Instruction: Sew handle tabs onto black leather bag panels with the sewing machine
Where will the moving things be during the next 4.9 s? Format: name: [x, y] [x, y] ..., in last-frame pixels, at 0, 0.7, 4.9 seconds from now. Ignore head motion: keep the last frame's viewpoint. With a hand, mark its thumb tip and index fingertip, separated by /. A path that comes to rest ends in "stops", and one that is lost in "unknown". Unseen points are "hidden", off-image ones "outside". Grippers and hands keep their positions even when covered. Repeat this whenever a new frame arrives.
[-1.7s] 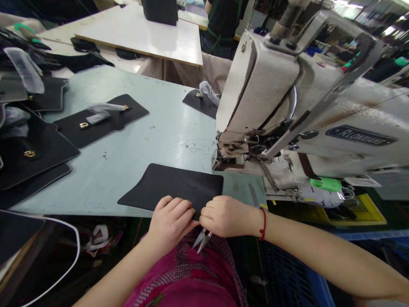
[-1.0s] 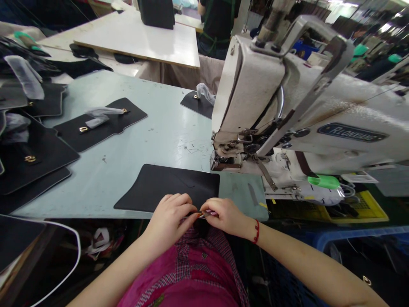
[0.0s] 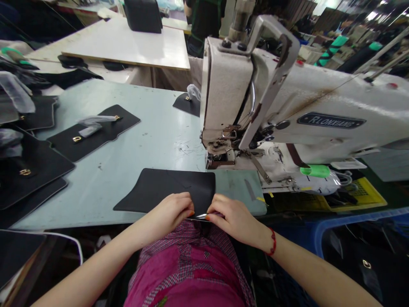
black leather bag panel: [169, 190] [167, 190] [169, 234]
pink-handled thread snips: [204, 217] [204, 216] [238, 180]
left hand: [193, 209]/[190, 218] [195, 212]/[198, 214] unknown
right hand: [208, 216]/[210, 218] [207, 216]/[208, 217] [229, 205]/[216, 193]

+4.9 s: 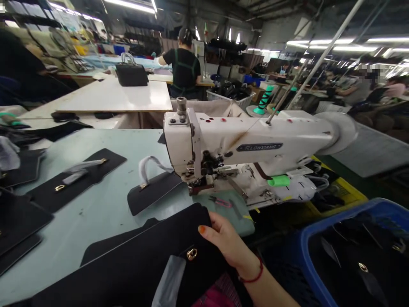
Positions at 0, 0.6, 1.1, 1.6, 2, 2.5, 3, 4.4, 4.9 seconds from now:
black leather bag panel: [144, 269] [111, 281] [163, 262] [144, 283] [163, 269] [156, 282] outside hidden [143, 291]
right hand: [200, 227]/[192, 218] [181, 245]/[174, 231] [181, 248]/[170, 250] outside/[150, 282] outside/[158, 279] [171, 284]/[167, 291] outside unknown

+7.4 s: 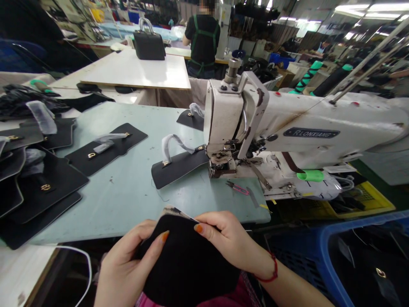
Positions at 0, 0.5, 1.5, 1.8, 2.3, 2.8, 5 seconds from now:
black leather bag panel: [189, 263] [183, 260] [180, 261] [179, 261] [179, 261] [180, 258] [183, 239]
left hand: [162, 238]/[162, 235] [166, 240]/[168, 240] [173, 238]/[175, 243] [176, 237]/[177, 244] [175, 241]/[177, 250] [178, 237]/[182, 241] [178, 274]/[189, 261]
right hand: [194, 228]/[182, 227] [191, 227]/[179, 231] [188, 225]/[175, 229] [185, 226]/[174, 231] [184, 228]/[173, 231] [185, 231]/[173, 232] [200, 275]/[217, 288]

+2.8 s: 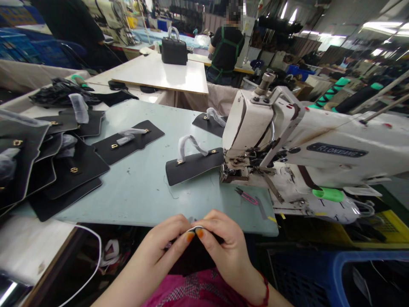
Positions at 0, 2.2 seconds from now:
black leather bag panel: [193, 256] [191, 239]
left hand: [191, 235]/[194, 240] [183, 273]/[193, 263]
right hand: [200, 230]/[189, 229] [206, 278]/[221, 295]

